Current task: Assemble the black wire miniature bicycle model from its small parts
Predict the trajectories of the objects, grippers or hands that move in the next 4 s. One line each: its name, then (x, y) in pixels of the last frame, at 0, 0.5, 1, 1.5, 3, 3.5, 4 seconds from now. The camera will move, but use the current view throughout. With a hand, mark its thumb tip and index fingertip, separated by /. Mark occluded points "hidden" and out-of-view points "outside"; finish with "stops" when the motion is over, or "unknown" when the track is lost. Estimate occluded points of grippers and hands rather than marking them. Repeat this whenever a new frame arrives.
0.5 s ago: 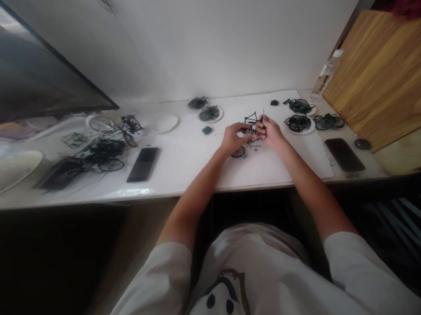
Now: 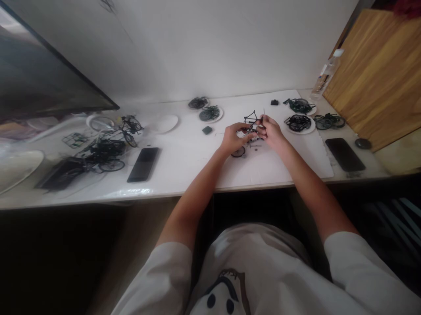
black miniature bicycle frame: (252, 122) (251, 119) (249, 119) (247, 119) stops
small thin screwdriver: (264, 116) (264, 116) (263, 115) (259, 116) (253, 119) stops
left hand: (257, 135)/(251, 127) (257, 137)/(252, 129) (257, 137)/(252, 132) (255, 131)/(251, 131) (250, 128)/(245, 136) (248, 126)/(243, 138) (249, 126)/(241, 137)
right hand: (258, 109)/(262, 119) (259, 108)/(262, 119) (260, 108)/(260, 119) (254, 112)/(255, 120) (247, 118)/(250, 124) stops

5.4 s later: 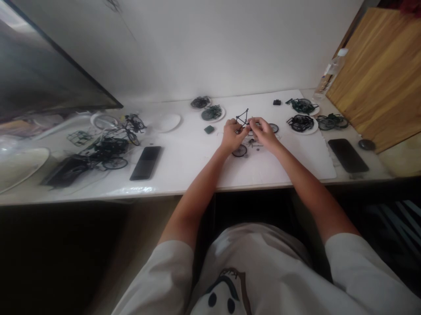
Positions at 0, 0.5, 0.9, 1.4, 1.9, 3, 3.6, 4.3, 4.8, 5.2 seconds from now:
black miniature bicycle frame: (243, 119) (246, 119) (247, 119) (248, 118) (249, 118) (254, 119) (245, 111) (234, 117) (236, 114) (236, 114)
small thin screwdriver: hidden (255, 121) (256, 121) (259, 119) (260, 119) (263, 119) (261, 122) (260, 126) (259, 129) (257, 130)
left hand: (251, 124)/(240, 135) (253, 126)/(241, 136) (253, 127)/(244, 136) (254, 128)/(245, 137) (256, 129)/(246, 137) (254, 131)/(251, 126) (248, 126)/(244, 122) (234, 113)/(234, 122) (230, 114)/(228, 116) (231, 115)/(229, 115)

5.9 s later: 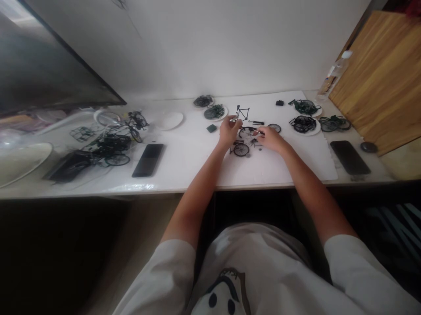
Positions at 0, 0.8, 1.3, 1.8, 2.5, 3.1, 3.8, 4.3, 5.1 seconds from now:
black miniature bicycle frame: (242, 115) (236, 123) (242, 123) (247, 124) (252, 117) (251, 116) (250, 119) (248, 121) (249, 125)
small thin screwdriver: (260, 132) (259, 133) (257, 130) (258, 130) (265, 123) (266, 123) (263, 125) (261, 128) (259, 130)
left hand: (239, 118)/(237, 117) (234, 122)/(231, 114) (239, 121)/(239, 115) (247, 124)/(246, 113) (237, 135)/(233, 129) (237, 127)/(239, 125) (248, 124)/(248, 122) (248, 127)/(249, 126) (247, 130)/(251, 118)
right hand: (257, 138)/(254, 137) (255, 134)/(252, 136) (249, 134)/(250, 128) (251, 128)/(252, 133) (259, 119)/(256, 127) (258, 118)/(256, 127) (255, 121)/(254, 128) (253, 125)/(254, 132) (250, 128)/(251, 133)

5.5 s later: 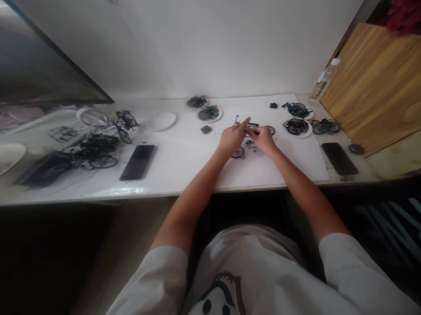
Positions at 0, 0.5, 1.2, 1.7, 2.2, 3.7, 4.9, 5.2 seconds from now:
small thin screwdriver: (254, 131) (256, 129) (263, 124) (261, 125) (260, 126) (259, 127) (256, 130) (255, 130)
left hand: (244, 132)/(248, 119) (247, 132)/(249, 120) (245, 135)/(248, 129) (249, 132)/(251, 126) (250, 131)/(250, 127) (246, 131)/(249, 129) (243, 127)/(244, 127) (244, 127)/(244, 125)
right hand: (245, 129)/(249, 137) (247, 124)/(250, 133) (254, 116)/(254, 127) (253, 117)/(256, 131) (252, 120)/(256, 132) (250, 123)/(253, 131) (244, 128)/(245, 129) (244, 130)/(245, 127)

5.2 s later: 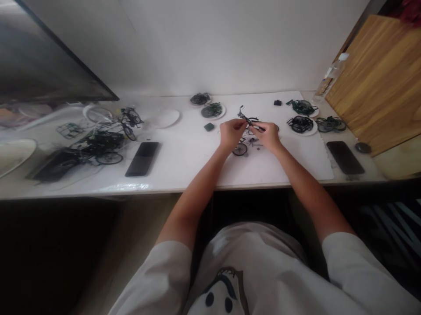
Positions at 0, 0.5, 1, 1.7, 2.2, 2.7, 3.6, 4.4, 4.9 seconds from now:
black miniature bicycle frame: (248, 120) (247, 117) (248, 118) (248, 115) (247, 116) (247, 117) (241, 114) stops
small thin screwdriver: (259, 128) (261, 127) (264, 124) (263, 125) (263, 125) (262, 126) (257, 131) (261, 138) (264, 137)
left hand: (248, 125)/(247, 123) (249, 121)/(245, 121) (249, 124)/(244, 122) (247, 121)/(236, 120) (247, 122)/(235, 114) (248, 122)/(238, 119) (247, 124)/(242, 123) stops
right hand: (247, 127)/(248, 124) (249, 125)/(249, 123) (252, 123)/(256, 127) (251, 126)/(255, 128) (253, 127)/(254, 127) (251, 127)/(254, 129) (247, 134)/(249, 136) (252, 145)/(259, 145) (257, 147)/(258, 145)

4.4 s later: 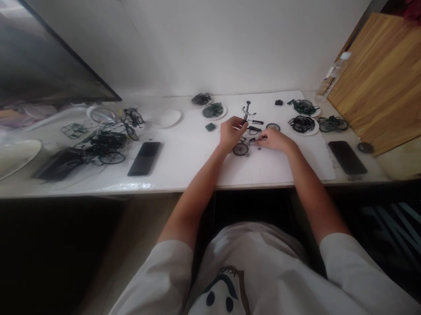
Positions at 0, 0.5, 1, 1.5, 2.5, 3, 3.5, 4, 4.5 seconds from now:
black miniature bicycle frame: (245, 115) (244, 115) (244, 115) (242, 114) (244, 117) (241, 120) (246, 126) (251, 127) (252, 127)
small thin screwdriver: (262, 137) (265, 137) (264, 138) (263, 138) (268, 116) (271, 114) (270, 115) (265, 117) (265, 117)
left hand: (248, 125)/(244, 124) (247, 123)/(243, 122) (246, 122)/(243, 121) (243, 120)/(242, 119) (242, 114)/(237, 114) (238, 108)/(238, 116) (247, 117)/(244, 123) (251, 122)/(249, 123) (252, 123)/(249, 123)
right hand: (253, 145)/(260, 145) (258, 146)/(259, 145) (256, 148)/(257, 146) (256, 148)/(256, 146) (259, 121)/(262, 123) (261, 113)/(263, 117) (260, 115)/(260, 118) (255, 118)/(256, 121) (253, 118)/(255, 123)

